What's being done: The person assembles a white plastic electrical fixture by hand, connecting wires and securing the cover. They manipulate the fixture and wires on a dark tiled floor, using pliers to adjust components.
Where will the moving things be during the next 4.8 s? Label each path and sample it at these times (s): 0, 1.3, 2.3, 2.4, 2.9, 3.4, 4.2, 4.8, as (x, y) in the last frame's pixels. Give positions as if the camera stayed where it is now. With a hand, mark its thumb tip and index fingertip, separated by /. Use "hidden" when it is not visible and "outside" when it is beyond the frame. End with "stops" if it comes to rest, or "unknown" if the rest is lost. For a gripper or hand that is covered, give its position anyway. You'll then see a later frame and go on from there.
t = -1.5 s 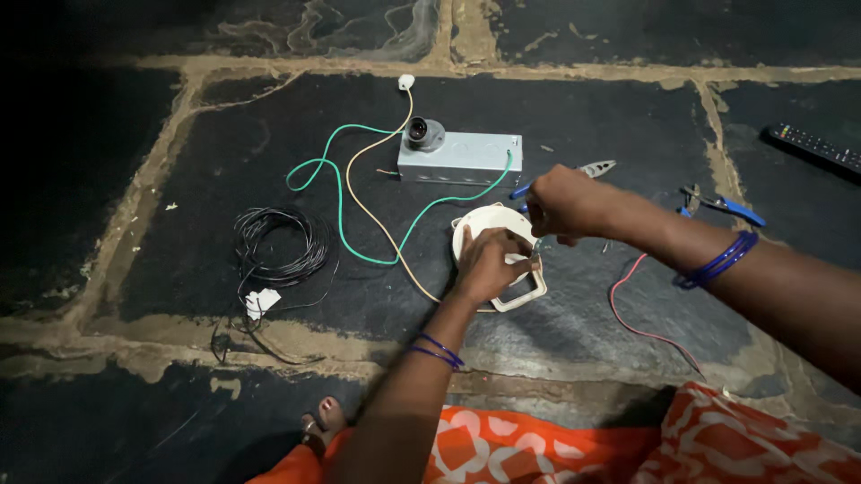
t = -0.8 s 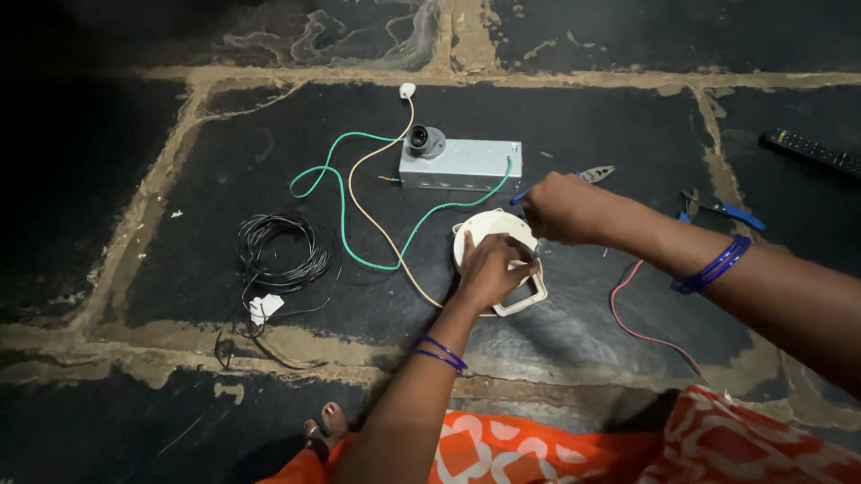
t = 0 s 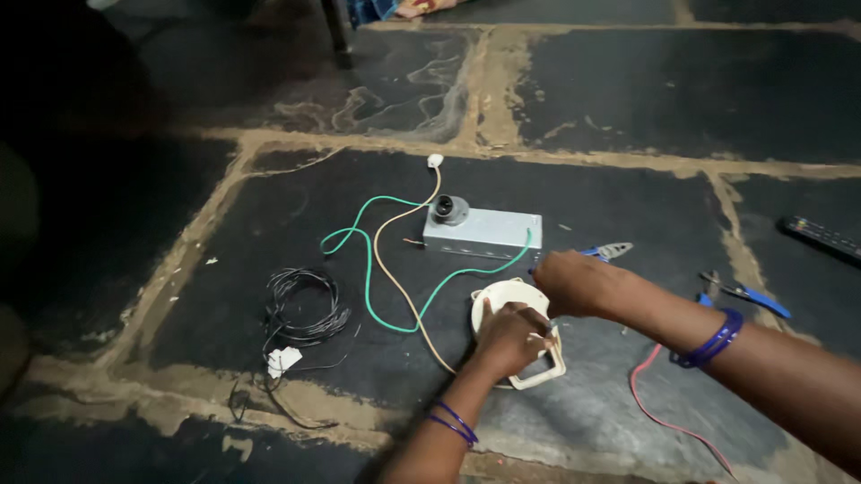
white round extension cord reel: (513, 320) (520, 322) (508, 301) stops
small teal tester screwdriver: (552, 323) (560, 325) (545, 308) (544, 304) (546, 305) (544, 303) (540, 300) (550, 261)
left hand: (547, 348)/(546, 342) (553, 347)/(551, 342) (525, 334)/(534, 297) (525, 330)/(530, 293) (524, 333)/(533, 303) (526, 333)/(532, 304) (523, 330)/(530, 303) (487, 284)/(470, 299)
right hand: (556, 319)/(555, 298) (572, 302)/(559, 301) (550, 294)/(551, 292) (559, 289)/(550, 291) (559, 295)/(562, 290) (558, 303)/(550, 288) (541, 301)/(560, 292) (546, 275)/(559, 274)

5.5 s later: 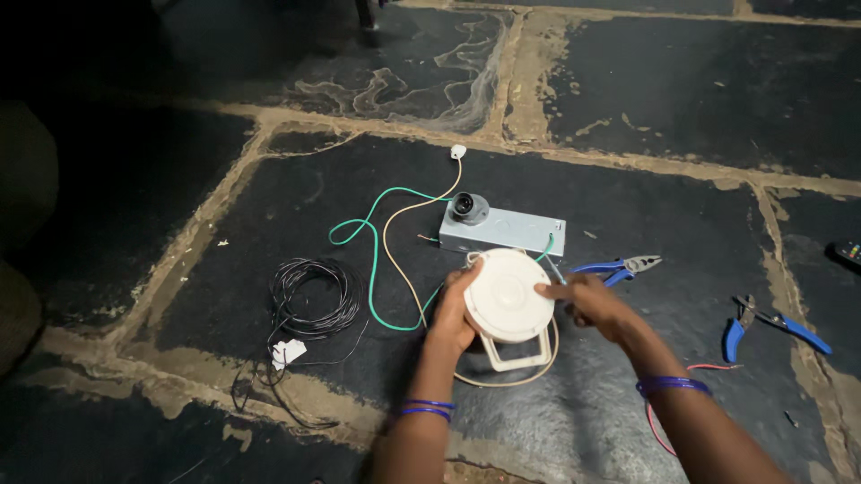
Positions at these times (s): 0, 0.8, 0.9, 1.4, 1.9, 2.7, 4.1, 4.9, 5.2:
white round extension cord reel: (510, 298) (512, 247) (513, 247) (513, 240) (518, 241) (537, 238) (530, 227) (537, 218) (541, 216)
small teal tester screwdriver: (558, 276) (523, 234) (524, 234) (521, 228) (526, 226) (550, 212) (550, 212) (550, 252) (547, 263)
left hand: (476, 263)/(489, 265) (454, 225)/(500, 215) (454, 223)/(501, 214) (453, 224)/(499, 208) (463, 228)/(508, 210) (477, 220)/(529, 202) (467, 216)/(518, 194) stops
right hand: (538, 289)/(550, 303) (506, 305)/(523, 203) (507, 305)/(524, 204) (497, 293)/(520, 203) (506, 289)/(519, 201) (535, 288)/(524, 194) (529, 284)/(530, 197) (545, 267)/(546, 231) (546, 276)/(548, 241)

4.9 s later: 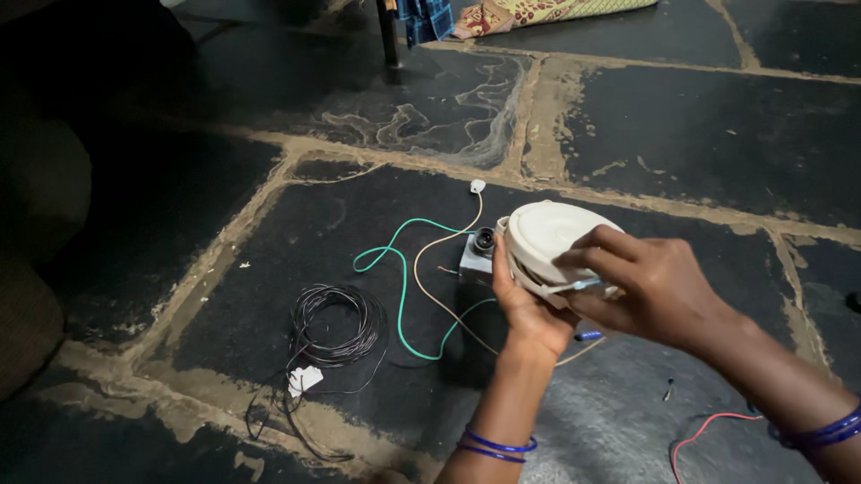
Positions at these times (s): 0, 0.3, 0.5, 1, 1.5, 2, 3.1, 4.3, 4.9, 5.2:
white round extension cord reel: (562, 250) (566, 249) (567, 247) (554, 263) (555, 281) (532, 329) (526, 341) stops
small teal tester screwdriver: (576, 285) (572, 296) (568, 301) (609, 253) (609, 259) (587, 314) hidden (596, 291) (574, 313) (573, 310)
left hand: (490, 240)/(545, 217) (490, 239)/(544, 219) (489, 237)/(544, 214) (485, 246)/(533, 221) (503, 257)/(532, 250) (513, 315)/(516, 315) (517, 294)/(488, 312) (570, 356)/(519, 289) stops
right hand: (570, 300)/(573, 264) (570, 308)/(574, 273) (567, 309)/(568, 273) (582, 266)/(578, 241) (578, 276)/(587, 300) (554, 323)/(560, 335) (539, 294)/(558, 328) (608, 296)/(608, 287) (577, 313)/(576, 305) (574, 308)/(575, 300)

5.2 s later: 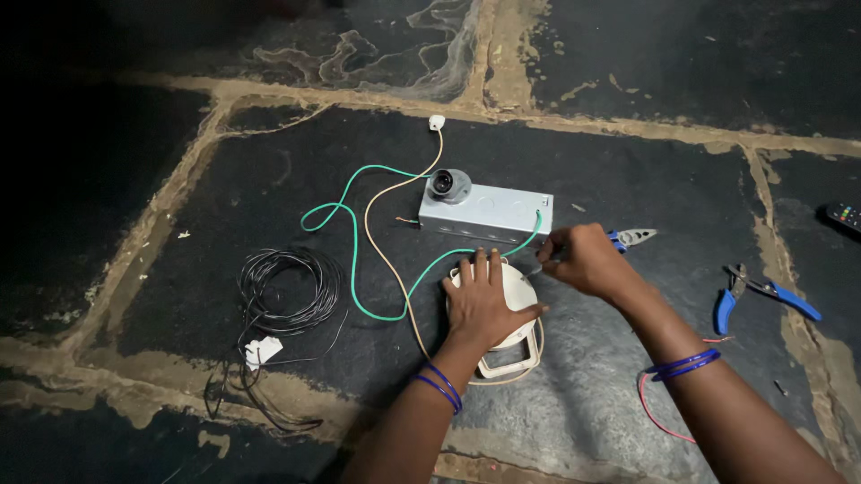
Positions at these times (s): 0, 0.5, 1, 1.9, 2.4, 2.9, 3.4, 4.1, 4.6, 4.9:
small teal tester screwdriver: (546, 263) (531, 272) (524, 263) (535, 266) (535, 267) (527, 271) (533, 261) (533, 255) (532, 270) (534, 270)
left hand: (546, 313)/(492, 249) (549, 312)/(493, 249) (526, 282)/(523, 272) (513, 283)/(522, 274) (512, 283)/(519, 270) (525, 284)/(521, 271) (528, 281)/(524, 277) stops
right hand: (548, 262)/(548, 253) (540, 267)/(536, 259) (531, 252)/(531, 249) (549, 256)/(543, 253) (550, 256)/(539, 254) (525, 261)/(528, 250) (549, 263)/(539, 250) (545, 254)/(525, 238) (541, 263)/(543, 259) (552, 267)/(536, 265)

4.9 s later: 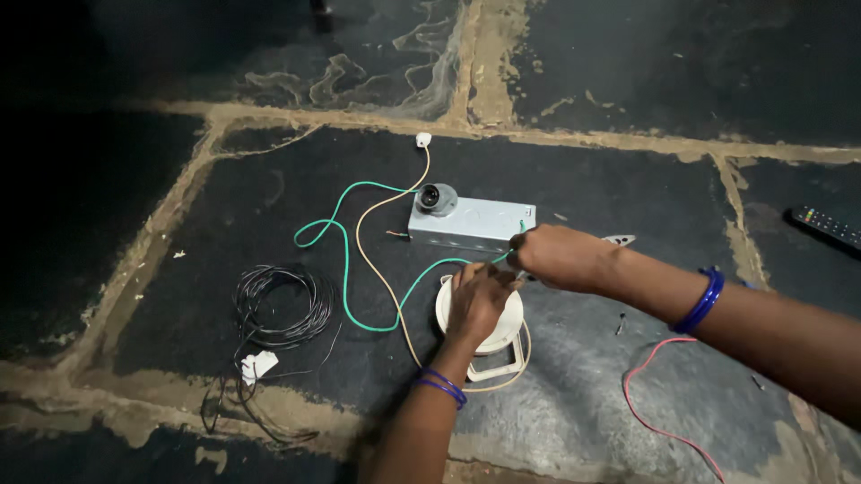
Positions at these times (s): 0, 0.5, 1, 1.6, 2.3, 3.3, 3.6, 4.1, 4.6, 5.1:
white round extension cord reel: (480, 315) (481, 318) (482, 312) (486, 310) (486, 311) (500, 297) stops
small teal tester screwdriver: (519, 274) (519, 274) (524, 277) (509, 272) (524, 275) (549, 268) (527, 321) (515, 321) (505, 322) (502, 323)
left hand: (518, 287)/(514, 280) (518, 285)/(511, 285) (508, 288)/(510, 278) (530, 316)/(515, 273) (533, 318)/(508, 269) (498, 304)/(480, 250) (500, 304)/(482, 250) (500, 303)/(481, 249) (498, 305)/(482, 251) (487, 266)/(476, 244)
right hand: (535, 271)/(521, 270) (534, 266)/(526, 261) (549, 274)/(548, 267) (527, 268)/(523, 258) (528, 262)/(539, 267) (549, 290)/(567, 269) (549, 323)/(530, 317) (526, 327)/(523, 321) (521, 324)/(518, 317) (500, 329)/(486, 318)

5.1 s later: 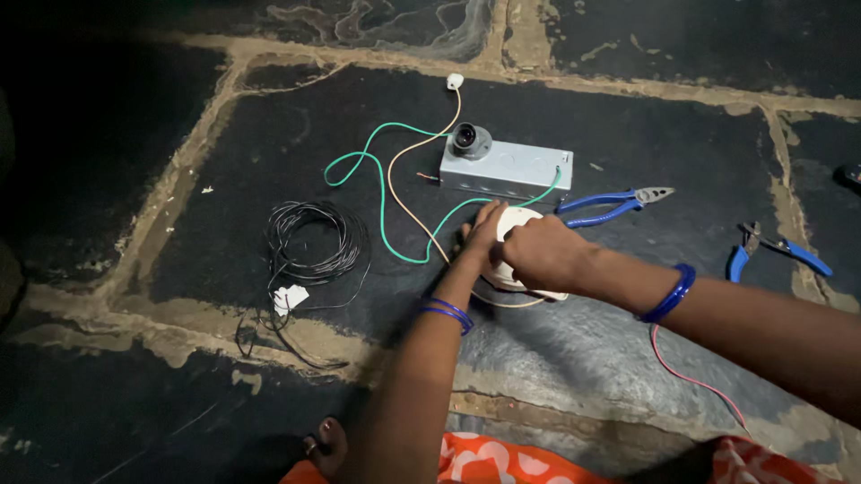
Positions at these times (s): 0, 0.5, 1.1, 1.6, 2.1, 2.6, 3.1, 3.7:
left hand: (507, 220)/(497, 198) (512, 256)/(507, 208) (509, 255)/(508, 207) (514, 250)/(508, 205) (506, 250)/(506, 208) (508, 238)/(504, 202) (509, 248)/(510, 204) (511, 249)/(509, 204)
right hand: (521, 277)/(508, 266) (541, 262)/(520, 259) (536, 265)/(503, 258) (531, 272)/(522, 260) (540, 269)/(529, 262) (527, 275)/(509, 264) stops

